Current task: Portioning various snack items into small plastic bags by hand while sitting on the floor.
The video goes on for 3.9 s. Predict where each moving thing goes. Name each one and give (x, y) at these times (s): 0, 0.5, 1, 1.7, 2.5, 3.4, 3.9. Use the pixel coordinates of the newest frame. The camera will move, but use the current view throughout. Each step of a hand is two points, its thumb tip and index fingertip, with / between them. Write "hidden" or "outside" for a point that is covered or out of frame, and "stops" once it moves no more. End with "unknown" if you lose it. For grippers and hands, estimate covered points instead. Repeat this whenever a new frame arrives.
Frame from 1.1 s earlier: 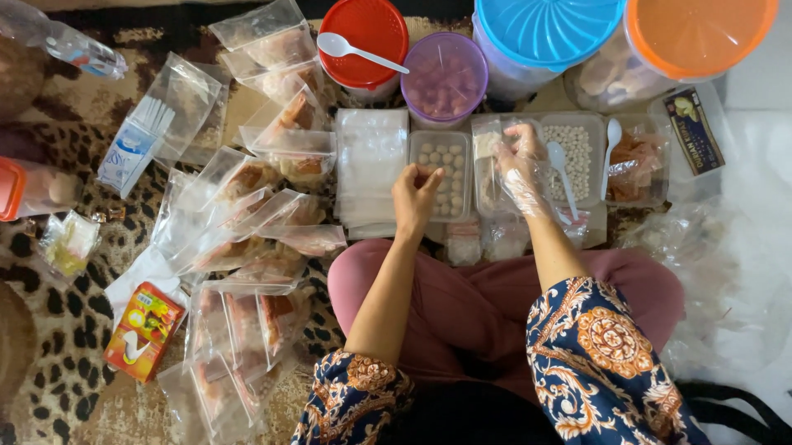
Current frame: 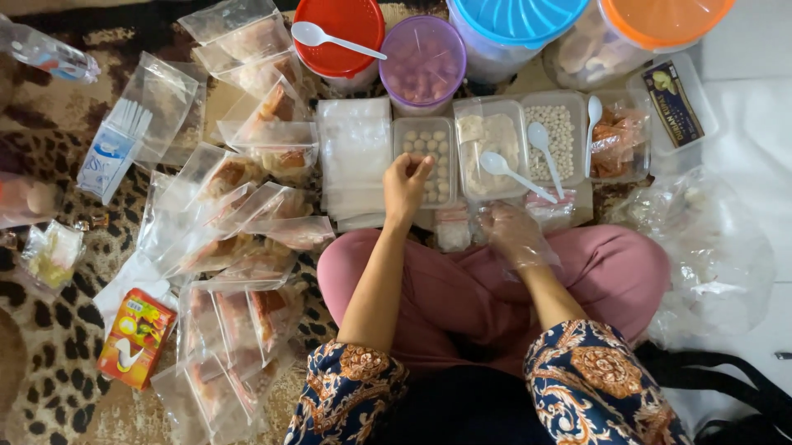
small clear zip bag: (483, 226) (489, 226) (486, 201) (485, 198) (466, 183) (470, 195) (474, 194)
left hand: (431, 160)/(428, 165) (452, 173)/(450, 170) (472, 196)/(476, 193) (471, 195)/(474, 190) (462, 187)/(465, 183) (468, 198)/(462, 194) (470, 206)/(467, 200)
right hand: (474, 211)/(483, 217) (488, 230)/(496, 227) (489, 193)/(498, 185) (491, 189)/(496, 181) (464, 189)/(467, 188) (471, 189)/(475, 184) (479, 190)/(475, 185)

